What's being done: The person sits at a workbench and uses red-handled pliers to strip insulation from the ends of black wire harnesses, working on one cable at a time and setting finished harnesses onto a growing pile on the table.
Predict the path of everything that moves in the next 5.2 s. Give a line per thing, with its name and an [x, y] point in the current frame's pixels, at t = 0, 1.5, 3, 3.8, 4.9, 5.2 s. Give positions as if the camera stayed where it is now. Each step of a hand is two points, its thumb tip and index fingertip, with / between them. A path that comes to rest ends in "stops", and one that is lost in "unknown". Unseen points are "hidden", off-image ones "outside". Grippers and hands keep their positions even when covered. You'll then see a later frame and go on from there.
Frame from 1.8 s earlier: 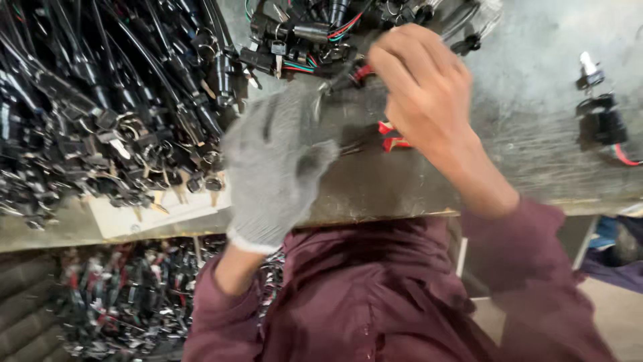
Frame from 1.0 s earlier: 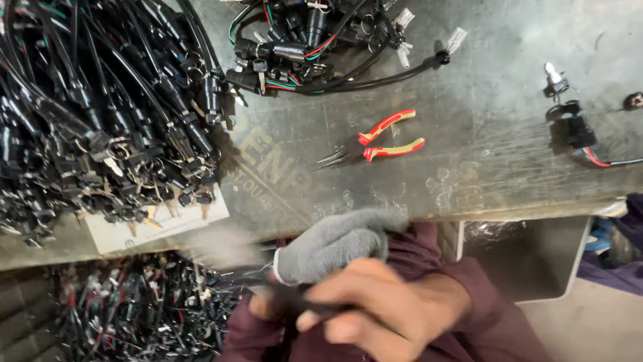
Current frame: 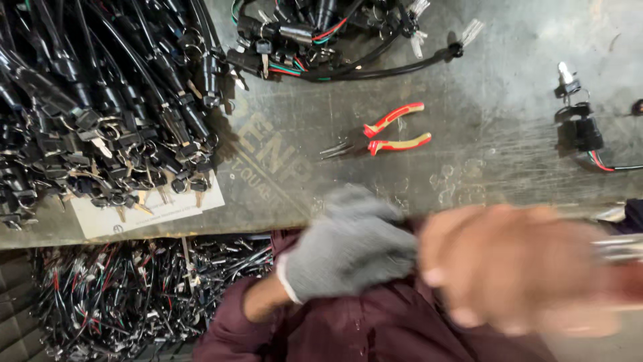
black ignition switch wire harness: [417, 246] [328, 202] [302, 203] [339, 194] [358, 165] [323, 162]
left hand: [393, 269]/[394, 245] [338, 208]/[322, 165] [347, 233]/[350, 206] [348, 220]/[355, 186] [348, 192]/[352, 157] [322, 185]/[328, 161]
right hand: [625, 273]/[555, 298] [350, 206]/[342, 180] [339, 223]/[319, 213] [369, 209]/[355, 217] [370, 188]/[369, 164] [343, 212]/[359, 152]

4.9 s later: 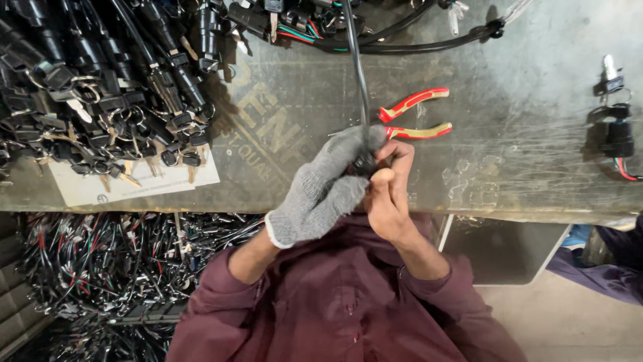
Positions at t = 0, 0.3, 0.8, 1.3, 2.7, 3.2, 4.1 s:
red and yellow needle-nose pliers: [390, 124] [390, 124] [393, 181] [377, 178] [379, 195] [394, 123] [394, 123]
black ignition switch wire harness: [366, 149] [329, 143] [357, 182] [353, 192] [363, 203] hidden hidden
black ignition switch wire harness: [279, 29] [279, 29] [279, 29] [279, 29] [279, 29] [279, 29] [342, 206]
left hand: [355, 180]/[363, 141] [328, 169]/[336, 144] [330, 204]/[348, 167] [328, 215]/[325, 187] [346, 235]/[352, 173] [129, 133]/[35, 89] [357, 177]/[365, 162]
right hand: [377, 174]/[377, 148] [347, 200]/[372, 137] [369, 176]/[372, 162] [351, 178]/[374, 167] [346, 190]/[361, 174] [329, 103]/[345, 59] [337, 242]/[328, 241]

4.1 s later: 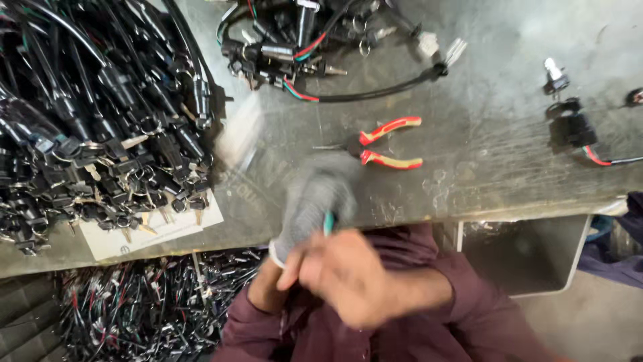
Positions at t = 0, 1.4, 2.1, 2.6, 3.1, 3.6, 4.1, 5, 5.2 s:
black ignition switch wire harness: [328, 226] [375, 237] [338, 206] [329, 206] [331, 196] [331, 193] [341, 197] [274, 176] [312, 169]
left hand: [343, 199]/[349, 185] [361, 248]/[371, 235] [347, 215]/[332, 194] [348, 221]/[327, 191] [341, 209]/[326, 181] [336, 207]/[309, 160] [352, 228]/[353, 188] [289, 179]/[297, 162] [299, 186]/[306, 170]
right hand: [320, 257]/[313, 258] [562, 114]/[512, 180] [360, 201]/[363, 175] [362, 208]/[346, 186] [358, 206]/[354, 180] [351, 206]/[349, 181] [353, 215]/[336, 204] [348, 193]/[362, 144] [367, 167]/[384, 136]

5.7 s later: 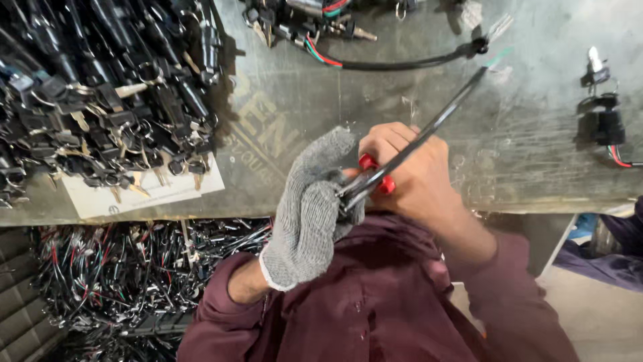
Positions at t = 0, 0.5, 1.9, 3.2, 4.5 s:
red and yellow needle-nose pliers: [376, 174] [372, 178] [374, 153] [391, 125] [391, 125]
black ignition switch wire harness: [360, 191] [346, 185] [254, 170] hidden hidden
black ignition switch wire harness: [352, 65] [352, 65] [352, 65] [333, 269] [348, 170]
left hand: [341, 206]/[339, 185] [357, 207]/[332, 154] [275, 183]/[254, 147] [341, 207]/[354, 179] [344, 192]/[363, 178]
right hand: [353, 170]/[370, 161] [353, 184]/[370, 164] [358, 170]/[375, 137] [348, 277]/[342, 267] [444, 138]/[412, 123]

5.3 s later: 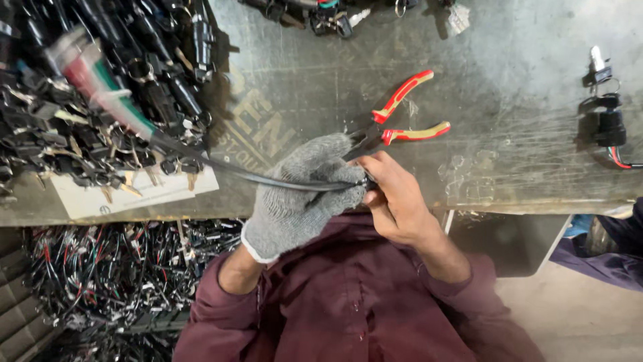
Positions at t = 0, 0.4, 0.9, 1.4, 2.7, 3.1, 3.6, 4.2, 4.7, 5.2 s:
red and yellow needle-nose pliers: [385, 126] [385, 126] [385, 126] [385, 126] [382, 176] [379, 174] [386, 194] [368, 183] [373, 164] [400, 110]
black ignition switch wire harness: [340, 186] [333, 164] [344, 179] [334, 175] [352, 188] [350, 184] [357, 188] [373, 212] [351, 154] [19, 38]
left hand: [354, 196]/[351, 166] [335, 176]/[328, 152] [358, 202]/[362, 169] [348, 201]/[354, 188] [313, 220]/[315, 206] [352, 220]/[337, 157] [341, 207]/[338, 170] [358, 240]/[369, 175] [326, 192]/[310, 152] [269, 129]/[233, 82]
right hand: [371, 188]/[360, 160] [352, 181]/[338, 163] [357, 193]/[340, 176] [356, 201]/[336, 170] [342, 168]/[377, 159] [367, 181]/[374, 158] [379, 193]/[390, 179] [337, 181]/[368, 175] [348, 155]/[378, 140] [355, 3]/outside

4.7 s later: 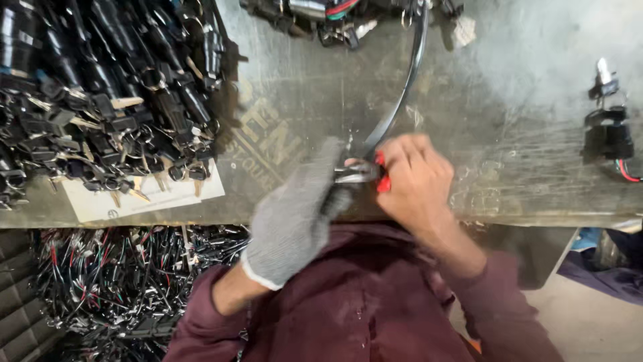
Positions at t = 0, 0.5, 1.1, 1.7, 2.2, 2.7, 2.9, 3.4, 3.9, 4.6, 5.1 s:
red and yellow needle-nose pliers: [379, 173] [406, 121] stops
black ignition switch wire harness: [357, 164] [42, 50] hidden hidden hidden hidden hidden hidden hidden hidden hidden
black ignition switch wire harness: hidden outside [379, 173] [323, 205] [409, 262] [330, 179] [326, 175] [336, 192] [339, 194] [346, 194] [325, 216]
left hand: [331, 201]/[317, 161] [277, 138]/[243, 92] [348, 201]/[352, 177] [325, 207]/[329, 176] [429, 294]/[422, 236] [318, 196]/[342, 179] [339, 187]/[329, 164] [344, 200]/[332, 177] [358, 205]/[343, 164] [358, 228]/[365, 182] [354, 243]/[360, 228]
right hand: [354, 163]/[384, 149] [363, 16]/outside [411, 184]/[365, 193] [331, 224]/[358, 210] [594, 319]/[568, 329] [351, 170]/[330, 163] [351, 199]/[343, 178] [366, 194]/[356, 163] [367, 197]/[361, 171] [358, 208]/[341, 198] [356, 236]/[333, 205]

